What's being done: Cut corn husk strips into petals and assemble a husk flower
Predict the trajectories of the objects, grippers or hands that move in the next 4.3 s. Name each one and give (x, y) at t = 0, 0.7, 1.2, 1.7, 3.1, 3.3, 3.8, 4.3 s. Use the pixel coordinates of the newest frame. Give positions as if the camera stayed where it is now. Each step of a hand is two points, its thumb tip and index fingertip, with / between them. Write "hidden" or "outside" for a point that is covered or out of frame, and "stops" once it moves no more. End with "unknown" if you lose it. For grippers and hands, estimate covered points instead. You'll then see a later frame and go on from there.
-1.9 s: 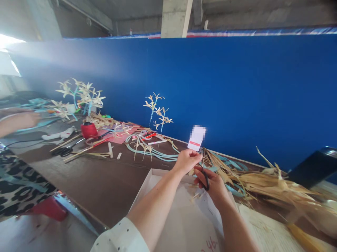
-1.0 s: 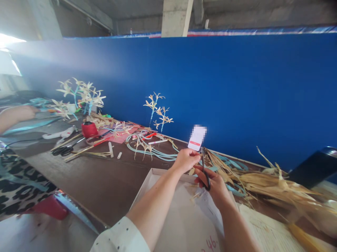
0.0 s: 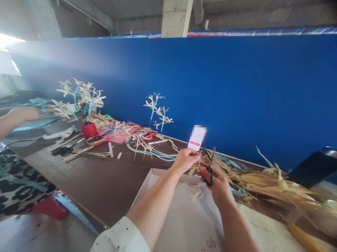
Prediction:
black-handled scissors: (211, 169) (216, 168) (217, 168) (203, 172) stops
small corn husk piece: (201, 160) (203, 161) (204, 162) (198, 152) stops
left hand: (200, 157)/(200, 157) (203, 158)/(201, 158) (205, 160)/(202, 161) (198, 150)/(196, 151) stops
right hand: (201, 168)/(200, 163) (205, 168)/(207, 160) (206, 168)/(207, 160) (197, 171)/(193, 167) (195, 171)/(192, 169) stops

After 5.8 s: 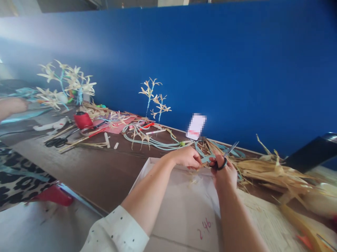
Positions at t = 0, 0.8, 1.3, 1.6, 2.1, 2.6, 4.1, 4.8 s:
black-handled scissors: (225, 158) (222, 159) (224, 158) (221, 158) (221, 158) (212, 157) (218, 156) (214, 156)
small corn husk piece: (202, 165) (199, 171) hidden hidden hidden hidden hidden hidden
small corn husk piece: hidden hidden hidden hidden (192, 173) (197, 158) (200, 161) (197, 158)
left hand: (200, 167)/(202, 168) (201, 171)/(202, 173) (187, 171)/(188, 171) (191, 175)/(190, 174) (192, 171)/(191, 172) (198, 161)/(194, 161) (197, 169)/(200, 164) (197, 159)/(193, 161)
right hand: (216, 153)/(214, 154) (215, 151)/(213, 154) (216, 151)/(214, 154) (213, 152)/(212, 153) (212, 152)/(212, 152) (203, 159)/(202, 149) (207, 156)/(208, 147) (202, 156)/(204, 146)

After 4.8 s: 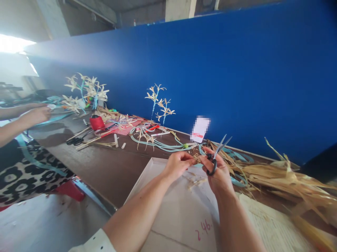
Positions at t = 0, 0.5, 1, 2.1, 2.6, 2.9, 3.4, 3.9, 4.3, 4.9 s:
black-handled scissors: (215, 157) (204, 157) (198, 167) (196, 169) (197, 168) (197, 169) (196, 167) (210, 159) (208, 158) (210, 157)
small corn husk piece: (197, 159) (193, 155) (188, 150) (185, 150) (186, 150) (186, 151) (187, 151) (193, 158) (195, 158) (196, 161)
left hand: (197, 160)/(194, 162) (193, 154)/(193, 157) (188, 149)/(187, 153) (186, 149)/(186, 153) (186, 150)/(186, 153) (187, 151)/(186, 154) (187, 150)/(186, 154) (193, 158)/(193, 156) (198, 162)/(196, 158) (200, 165)/(197, 166)
right hand: (202, 157)/(205, 147) (193, 160)/(195, 150) (191, 167)/(186, 163) (188, 169)/(185, 167) (189, 168)/(185, 165) (189, 169)/(185, 167) (189, 167)/(186, 165) (199, 159)/(200, 150) (198, 160)/(199, 150) (201, 158)/(201, 151)

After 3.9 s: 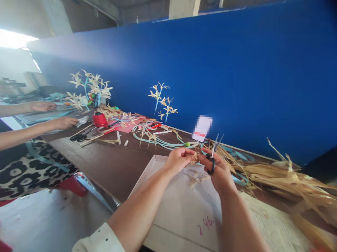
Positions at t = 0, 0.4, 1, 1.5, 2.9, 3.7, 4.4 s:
left hand: (196, 156)/(195, 154) (201, 160)/(198, 156) (203, 162)/(199, 164) (197, 158)/(199, 160) (200, 159)/(199, 161) (198, 167)/(202, 160) (200, 161)/(198, 163)

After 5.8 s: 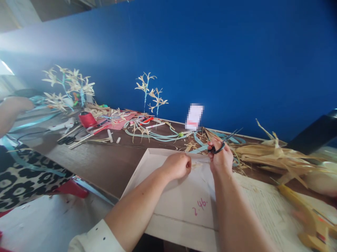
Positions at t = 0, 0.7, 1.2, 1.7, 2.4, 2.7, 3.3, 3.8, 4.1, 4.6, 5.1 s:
black-handled scissors: (222, 144) (222, 145) (222, 145) (207, 141) (206, 142) (206, 142) (204, 143) (224, 144) (224, 144) (224, 144) (219, 143)
thin corn husk strip: (195, 165) (196, 164) (196, 162) (191, 144) (192, 145) (192, 146) (192, 146) (190, 161) hidden hidden hidden
left hand: (187, 166)/(189, 168) (196, 163)/(195, 163) (195, 162)/(195, 164) (191, 144)/(191, 147) (193, 146)/(191, 149) (193, 148)/(192, 150) (192, 146)/(191, 149) (189, 159)/(189, 161) (185, 162)/(184, 163) (185, 160)/(184, 161) (185, 160)/(185, 162)
right hand: (213, 138)/(214, 139) (213, 139)/(214, 139) (212, 139)/(213, 138) (197, 144)/(197, 136) (196, 145)/(196, 137) (196, 145)/(196, 136) (196, 146)/(195, 138) (216, 137)/(215, 135) (216, 137)/(214, 136) (214, 137)/(213, 135) (212, 138)/(211, 136)

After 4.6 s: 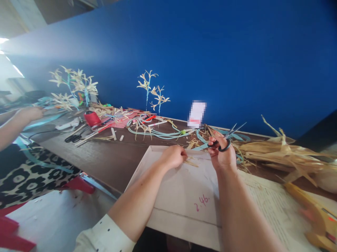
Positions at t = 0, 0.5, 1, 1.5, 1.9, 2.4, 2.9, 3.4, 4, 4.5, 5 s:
black-handled scissors: (226, 140) (222, 139) (201, 140) (181, 139) (170, 137) (173, 141) (170, 141) (166, 140) stops
left hand: (187, 157)/(186, 159) (187, 157)/(187, 159) (189, 139)/(187, 141) (185, 136)/(187, 136) (174, 130)/(175, 130) (173, 137)/(172, 138) (169, 136)/(158, 129) (170, 134)/(166, 125) (184, 153)/(188, 153) (188, 156)/(189, 157) (188, 151)/(190, 152)
right hand: (217, 134)/(215, 132) (214, 134)/(213, 132) (192, 142)/(198, 138) (185, 152)/(183, 139) (194, 141)/(191, 138) (193, 148)/(192, 150) (194, 156)/(192, 158) (195, 157)/(194, 159) (196, 154)/(195, 157) (198, 152)/(198, 156) (197, 144)/(200, 147)

